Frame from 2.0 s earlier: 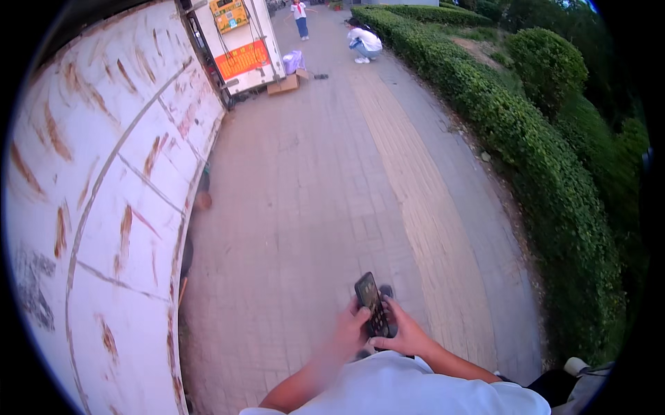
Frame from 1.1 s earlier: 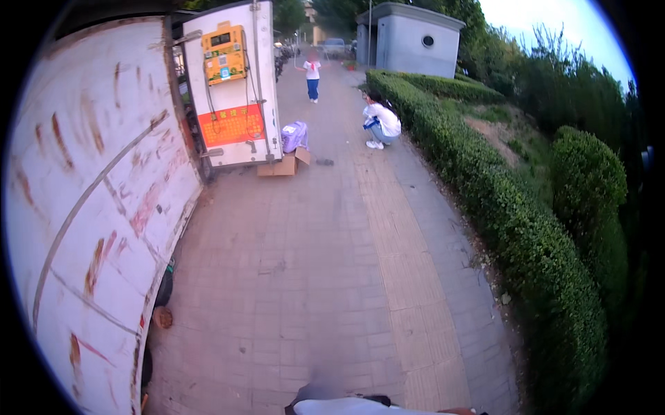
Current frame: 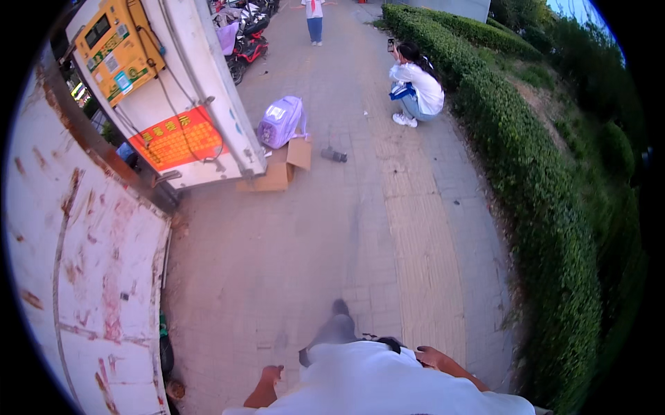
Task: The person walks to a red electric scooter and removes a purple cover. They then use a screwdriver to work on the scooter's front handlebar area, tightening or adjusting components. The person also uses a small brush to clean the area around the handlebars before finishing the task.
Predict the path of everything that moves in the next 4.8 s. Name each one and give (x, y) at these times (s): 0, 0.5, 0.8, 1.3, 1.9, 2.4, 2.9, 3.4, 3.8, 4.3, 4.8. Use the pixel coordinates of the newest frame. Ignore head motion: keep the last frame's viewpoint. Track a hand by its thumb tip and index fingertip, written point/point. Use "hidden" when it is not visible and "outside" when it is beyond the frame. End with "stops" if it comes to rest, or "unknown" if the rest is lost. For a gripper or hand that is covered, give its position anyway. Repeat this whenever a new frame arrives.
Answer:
left hand: (283, 367)/(281, 367) (307, 191)/(303, 192) (298, 220)/(299, 222) (302, 105)/(300, 109) (285, 114)/(284, 116) (268, 90)/(266, 93) (248, 66)/(247, 69) (249, 63)/(250, 65) (246, 46)/(245, 49) (233, 50)/(230, 52) (233, 47)/(226, 46)
right hand: (411, 355)/(417, 350) (425, 257)/(426, 258) (420, 184)/(419, 183) (393, 127)/(392, 131) (345, 65)/(345, 67) (321, 65)/(322, 67) (304, 58)/(305, 60) (271, 36)/(272, 38) (266, 41)/(267, 43) (252, 50)/(253, 52) (232, 46)/(230, 47)

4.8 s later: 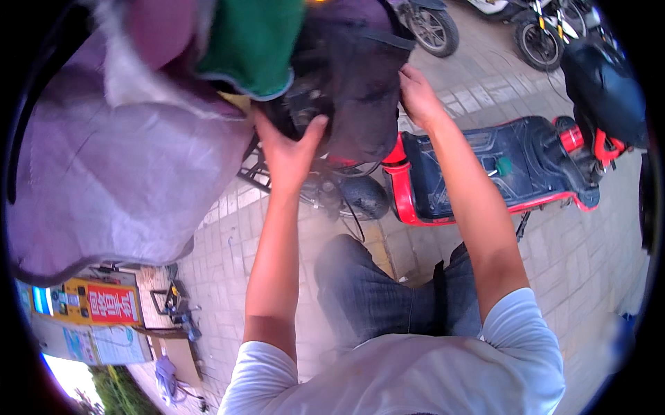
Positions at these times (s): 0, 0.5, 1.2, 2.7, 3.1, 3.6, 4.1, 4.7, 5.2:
black plastic scooter panel: (306, 99) (307, 110) (305, 102) (294, 122) (299, 128) (301, 127) (307, 133) (308, 121) (309, 120)
black fabric pouch: (364, 88) (378, 93) (382, 102) (371, 136) stops
left hand: (322, 122)/(261, 96) (324, 121)/(260, 101) (316, 109)/(262, 96) (309, 114)/(257, 103) (312, 109)/(270, 98) (315, 113)/(257, 104) (316, 105)/(262, 100) (322, 110)/(255, 104) (321, 112)/(258, 102)
right hand: (384, 72)/(373, 67) (353, 84)/(344, 73) (344, 83)/(336, 69) (407, 146)/(406, 143) (313, 190)/(319, 167) (307, 180)/(319, 168) (308, 161)/(313, 153) (312, 168)/(314, 144) (325, 171)/(323, 164)

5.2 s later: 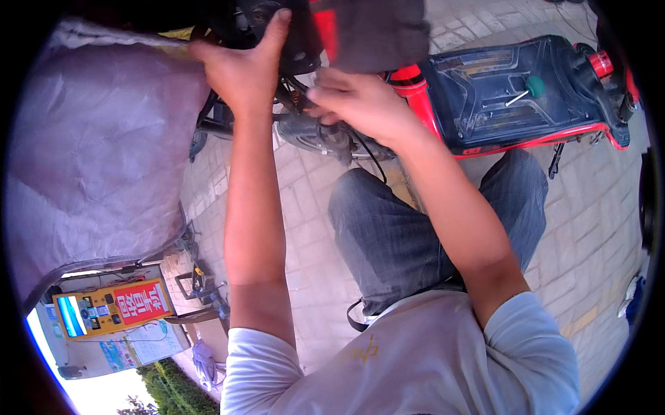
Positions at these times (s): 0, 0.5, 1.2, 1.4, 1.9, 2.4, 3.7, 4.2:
black plastic scooter panel: (279, 31) (272, 2) (300, 18) (302, 31) (311, 39) (300, 32) (298, 37) (277, 23)
left hand: (291, 15)/(211, 28) (299, 14)/(226, 26) (330, 73)/(331, 77) (325, 73)/(331, 73) (338, 83)/(315, 85) (340, 85)/(323, 75) (334, 92)/(315, 86) (312, 43)/(234, 50)
right hand: (313, 90)/(311, 85) (311, 9)/outside (279, 18)/outside (281, 30)/outside (308, 23)/(275, 6) outside outside (293, 10)/outside

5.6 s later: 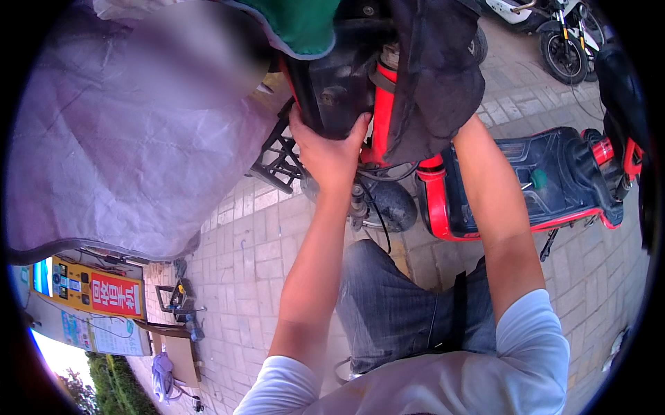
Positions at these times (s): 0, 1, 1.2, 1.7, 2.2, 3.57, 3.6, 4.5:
screwdriver with green ball handle: (533, 183) (533, 183) (527, 184) (517, 188) (492, 203) (378, 157) (377, 157) (379, 175)
black plastic scooter panel: (338, 91) (286, 125) (279, 122) (282, 107) (308, 90) (342, 74) (341, 74) (332, 73)
black fabric pouch: (436, 83) (417, 104) stops
left hand: (367, 117)/(294, 107) (313, 109)/(274, 109) (315, 106)/(270, 106) (317, 106)/(271, 105) (340, 115)/(339, 104) (340, 158)/(348, 142) stops
right hand: (401, 49)/(394, 46) (522, 165)/(523, 151) (533, 188)/(526, 170) (518, 195)/(520, 189) (497, 205)/(498, 200) (357, 146)/(349, 154) (355, 150)/(347, 156) (378, 187)/(376, 174)

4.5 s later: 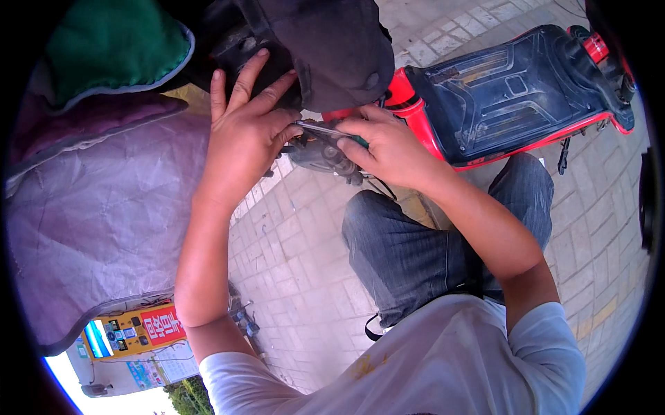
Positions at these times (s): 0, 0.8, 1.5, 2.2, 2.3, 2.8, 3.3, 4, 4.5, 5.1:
screwdriver with green ball handle: (341, 134) (344, 129) (355, 108) (367, 118) (356, 132) (446, 64) (565, 94) (497, 79) (480, 83) (461, 150)
black plastic scooter panel: (247, 54) (247, 55) (246, 55) (238, 48) (235, 48) (243, 51) (251, 59) (252, 80) stops
left hand: (293, 130)/(292, 117) (299, 129)/(295, 115) (295, 123)/(286, 115) (277, 96)/(281, 56) (277, 92)/(282, 62) (279, 91)/(281, 66) (279, 103)/(282, 76) (408, 193)/(408, 173) (446, 204)/(443, 189) (423, 149)/(434, 147)
right hand: (346, 145)/(341, 132) (350, 141)/(341, 124) (366, 130)/(367, 87) (407, 118)/(384, 106) (406, 126)/(374, 112) (486, 83)/(455, 55) (575, 106)/(567, 93) (500, 88)/(493, 61) (490, 90)/(478, 78) (447, 155)/(449, 122)

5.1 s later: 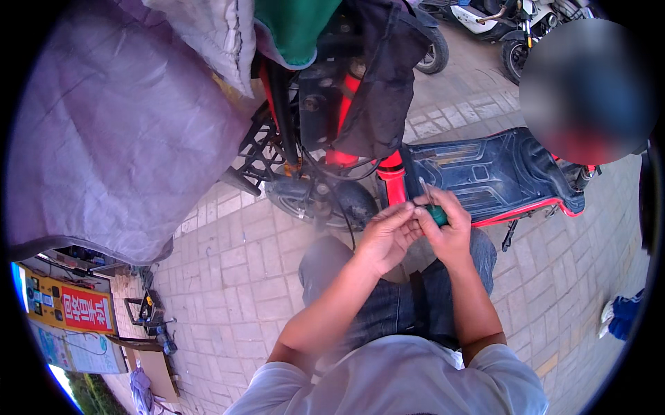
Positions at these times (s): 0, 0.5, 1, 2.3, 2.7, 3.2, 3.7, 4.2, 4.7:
screwdriver with green ball handle: (433, 207) (396, 214) (388, 219) (383, 114) (390, 108) (374, 97) (371, 94) (373, 81) (371, 80)
black plastic scooter panel: (318, 102) (318, 102) (318, 102) (317, 93) (318, 92) (317, 90) (320, 88) (318, 85) (315, 96)
small silver screw: hidden (352, 179) (350, 172) (324, 86) (328, 84) hidden hidden hidden hidden
left hand: (403, 203)/(411, 203) (344, 184)/(355, 174) (346, 178)/(360, 179) (325, 110)/(299, 106) (325, 107)/(302, 106) (326, 108)/(301, 105) (332, 102)/(307, 98) (329, 103)/(305, 97) (347, 79)/(361, 82)
right hand: (421, 210)/(429, 185) (394, 218)/(397, 210) (390, 201)/(395, 202) (402, 140)/(405, 103) (404, 128)/(412, 98) (389, 120)/(399, 92) (387, 111)/(399, 83) (391, 101)/(405, 70) (407, 54)/(398, 81)

